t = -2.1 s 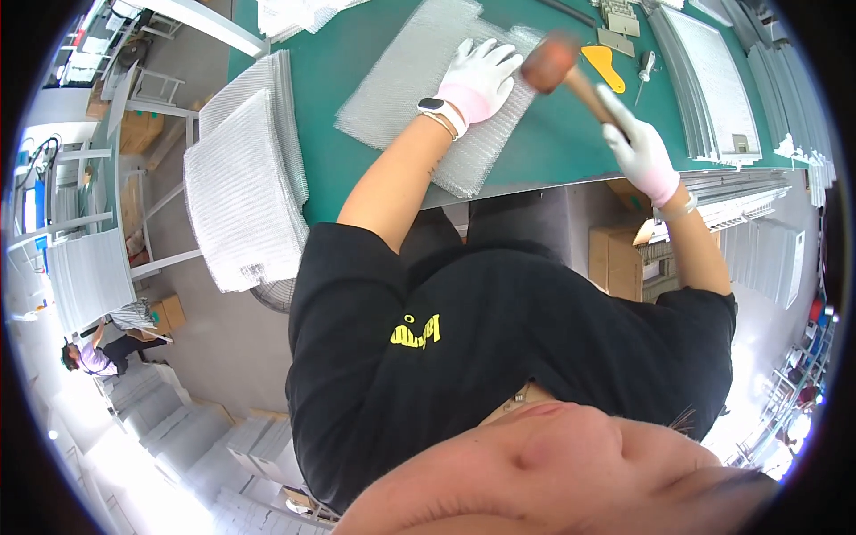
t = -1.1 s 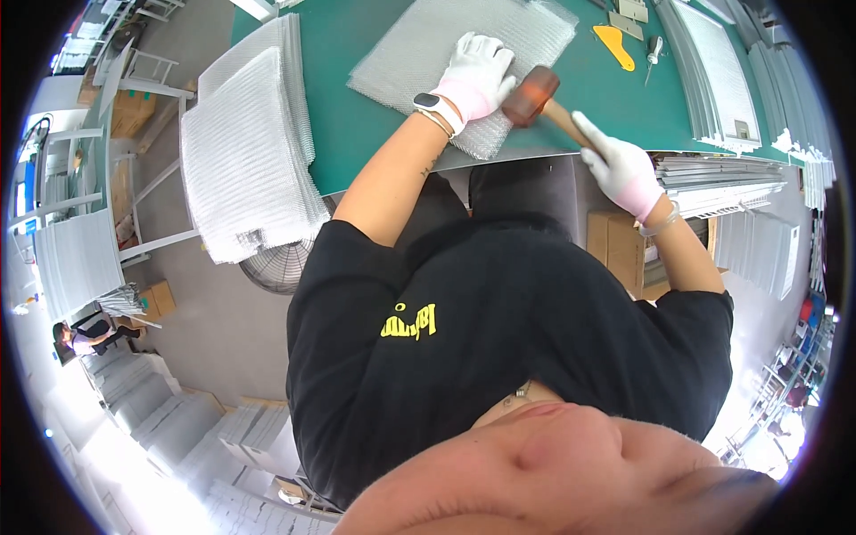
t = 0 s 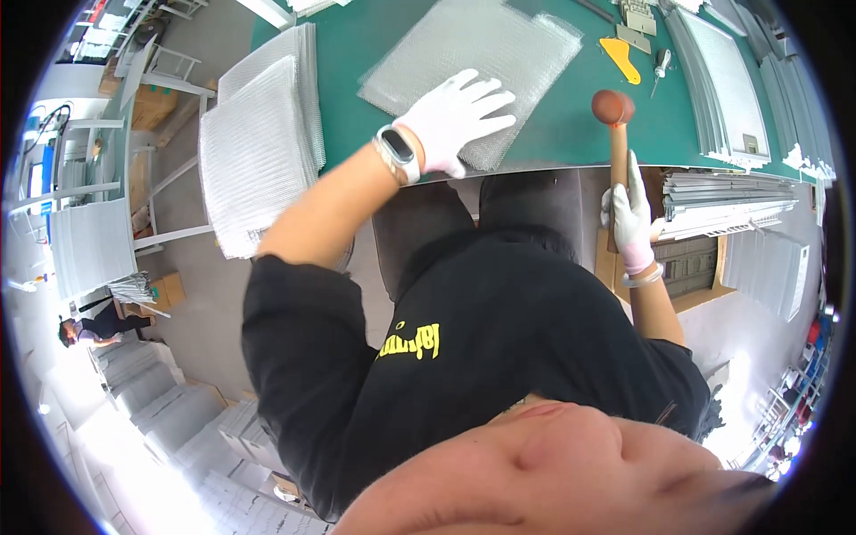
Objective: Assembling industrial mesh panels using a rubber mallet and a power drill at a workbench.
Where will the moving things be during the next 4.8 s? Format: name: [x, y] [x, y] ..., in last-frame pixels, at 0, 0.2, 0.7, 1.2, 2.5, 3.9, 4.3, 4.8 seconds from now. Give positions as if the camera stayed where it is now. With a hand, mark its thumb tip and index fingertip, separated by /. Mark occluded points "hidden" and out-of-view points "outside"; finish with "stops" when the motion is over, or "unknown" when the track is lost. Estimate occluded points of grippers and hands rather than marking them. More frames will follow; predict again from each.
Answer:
rubber mallet with wooden handle: [618, 136] [602, 155] [684, 55] [593, 73] [580, 94] [633, 72] hidden hidden
layered notched mesh panel: [471, 67] [482, 70] [462, 68] [453, 67] [457, 57] [465, 54] [459, 93] [452, 94]
left hand: [472, 159]/[506, 111] [510, 175]/[547, 140] [547, 46]/[541, 27] [541, 49]/[543, 27] [536, 68]/[540, 43] [548, 95]/[540, 53] [514, 168]/[519, 135] [504, 174]/[511, 145]
right hand: [613, 188]/[625, 153] [604, 206]/[614, 170] [676, 107]/[682, 75] [632, 99]/[618, 69] [620, 138]/[608, 100] [648, 128]/[658, 93] unknown

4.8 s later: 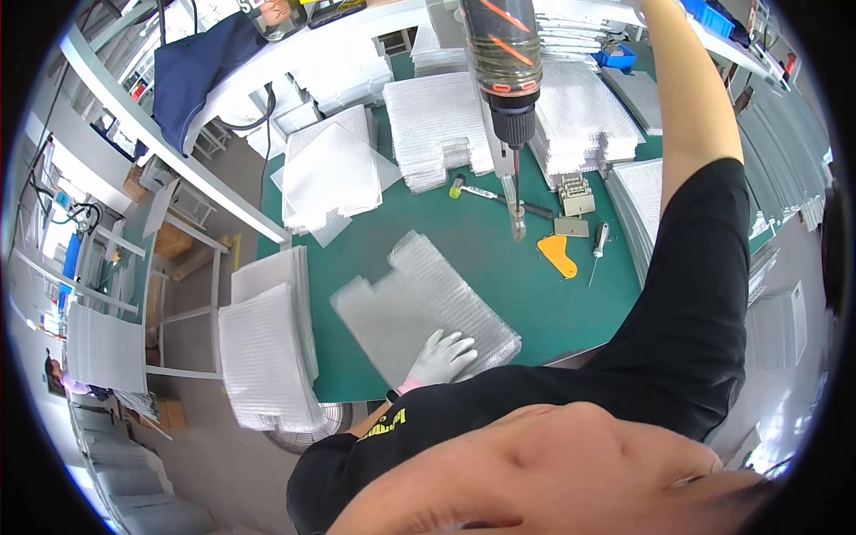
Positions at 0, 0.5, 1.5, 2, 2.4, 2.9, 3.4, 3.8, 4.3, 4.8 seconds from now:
layered notched mesh panel: [421, 310] [430, 324] [440, 373] [393, 331] [446, 382] [449, 351] [382, 387] [229, 357] [276, 352] hidden
stack of layered mesh panels: [267, 361] [267, 361] [267, 361] [267, 361] [267, 361] [267, 361] [267, 361] [267, 361] [267, 361] [251, 346]
left hand: [468, 374]/[472, 350] [471, 391]/[472, 349] [398, 415]/[401, 398] [338, 375]/[333, 339] [388, 405]/[401, 388] [412, 426]/[403, 390] [337, 429]/[328, 399] [220, 396]/[206, 380] [238, 379]/[245, 369] [208, 369]/[222, 362]
right hand: outside [582, 233]/[578, 205] [503, 391]/[490, 382] [493, 346]/[480, 317] [517, 325]/[503, 312] [522, 399]/[522, 379] [469, 399]/[460, 367] [285, 382]/[282, 370] [323, 379]/[346, 344] [275, 339]/[271, 347]

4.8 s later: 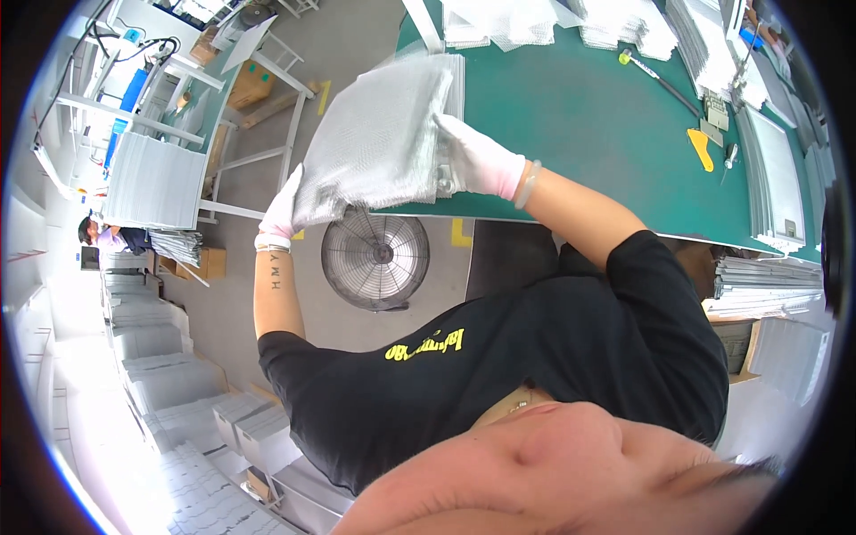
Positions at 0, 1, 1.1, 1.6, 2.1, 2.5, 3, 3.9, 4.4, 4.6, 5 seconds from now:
stack of layered mesh panels: [377, 139] [365, 154] [384, 161] [354, 178] [406, 132] [460, 75] [572, 38] [625, 10] [634, 21] stops
notched mesh sheet: hidden hidden hidden hidden hidden hidden hidden hidden [421, 107] [421, 107] [400, 135]
left hand: [300, 171]/[318, 168] [291, 201]/[303, 190] [306, 210]/[312, 197] [273, 234]/[282, 216] [325, 179]/[342, 159] [372, 120]/[387, 108] [498, 39]/[492, 39] [605, 2]/[594, 5] [538, 50]/[526, 32] [384, 121]/[364, 116] [344, 177]/[325, 178]
right hand: [437, 118]/[412, 138] [419, 120]/[392, 131] [457, 121]/[423, 132] [452, 160]/[452, 142] [504, 112]/[485, 37] [586, 94]/[561, 42] [655, 33]/[631, 20] [717, 116]/[719, 105] [682, 20]/[692, 9] [634, 78]/[630, 60] [430, 205]/[431, 159]

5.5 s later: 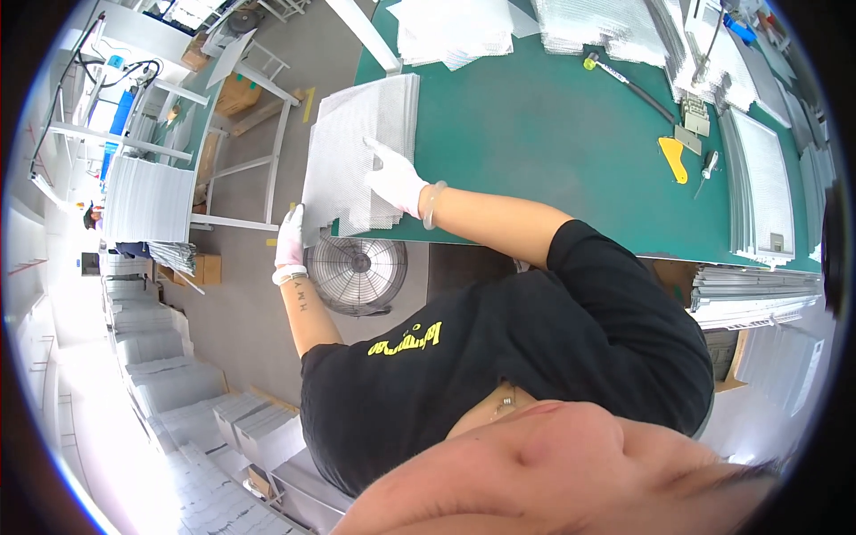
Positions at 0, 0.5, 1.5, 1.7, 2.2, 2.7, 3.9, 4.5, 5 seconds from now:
notched mesh sheet: [354, 160] [502, 138] [525, 145] [525, 145] hidden hidden hidden hidden hidden
notched mesh sheet: hidden hidden [521, 130] [523, 148] [523, 153] [522, 155] [528, 148] stops
notched mesh sheet: hidden hidden hidden hidden hidden hidden [583, 16] [582, 7] [597, 1]
left hand: [298, 205]/[300, 204] [376, 87]/[387, 88] [475, 202]/[453, 173] [482, 206]/[456, 176] [485, 216]/[458, 188] [484, 215]/[457, 188] [491, 189]/[479, 148] [538, 12]/[514, 8] outside
right hand: [363, 180]/[363, 144] [579, 175]/[569, 152] [586, 193]/[607, 145] [586, 203]/[602, 160] [585, 208]/[591, 177] [585, 209]/[588, 180] [621, 22]/[630, 14] [631, 29]/[637, 17] [648, 13]/outside

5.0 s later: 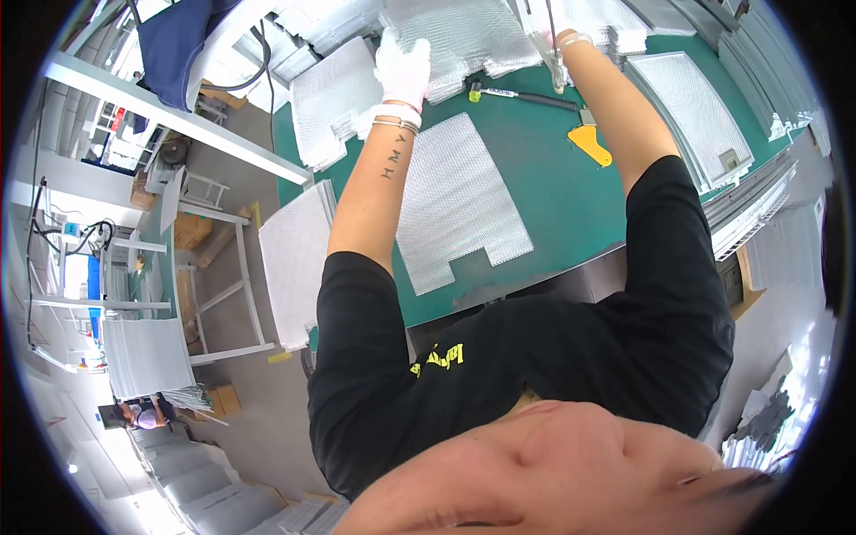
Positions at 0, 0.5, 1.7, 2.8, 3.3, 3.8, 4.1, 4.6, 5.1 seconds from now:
notched mesh sheet: [461, 29] [446, 115] [449, 203] stops
notched mesh sheet: hidden hidden hidden hidden hidden [334, 109] [328, 113] [412, 193] [435, 197]
left hand: [426, 41]/[379, 24] [383, 170]/[349, 141] [438, 259]/[409, 236] [432, 256]/[410, 229] [440, 250]/[422, 231] [429, 288]/[410, 269] [428, 286]/[411, 267] [345, 279]/[357, 254] [429, 275]/[399, 262]
right hand: [514, 14]/outside [522, 102]/[521, 41] [511, 227]/[510, 199] [514, 220]/[511, 197] [452, 165]/[448, 141] [369, 94]/[374, 92] [325, 51]/[317, 38] [506, 216]/[497, 191] [521, 233]/[513, 211]

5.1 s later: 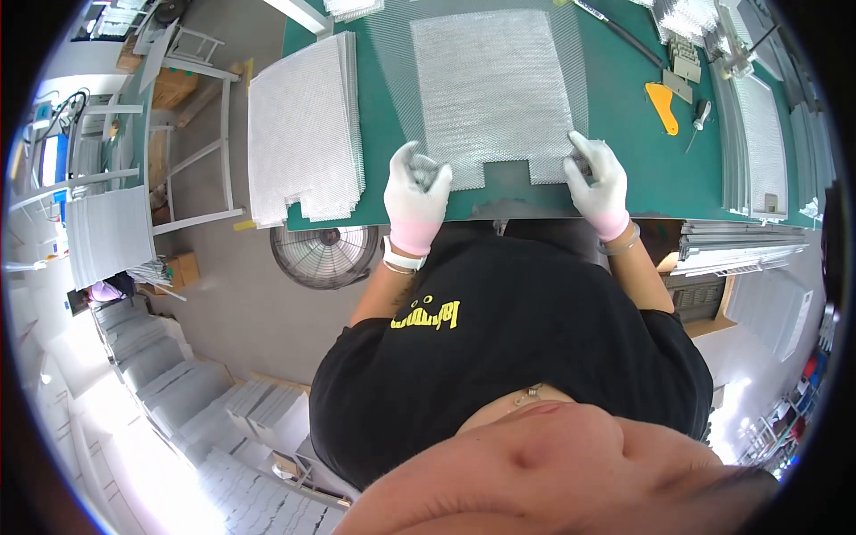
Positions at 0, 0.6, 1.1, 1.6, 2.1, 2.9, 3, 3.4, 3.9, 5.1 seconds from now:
notched mesh sheet: [481, 83] [484, 90] [489, 94] [489, 91] [496, 103] [496, 103] [496, 103] hidden hidden hidden
notched mesh sheet: hidden hidden hidden hidden hidden [481, 94] [481, 93] [494, 103] [493, 102] [498, 136]
left hand: [448, 168]/[415, 145] [445, 165]/[422, 151] [446, 156]/[423, 138] [445, 155]/[423, 137] [439, 172]/[433, 129] [439, 168]/[428, 138] [441, 169]/[412, 135] [468, 153]/[430, 113] [468, 154]/[434, 117] [485, 234]/[490, 231]
right hand: [569, 158]/[570, 131] [570, 159]/[568, 136] [560, 158]/[563, 134] [557, 156]/[559, 131] [704, 8]/outside [580, 169]/[606, 108] [571, 172]/[585, 120] [565, 150]/[576, 110] [562, 151]/[571, 123] [628, 122]/[631, 111]

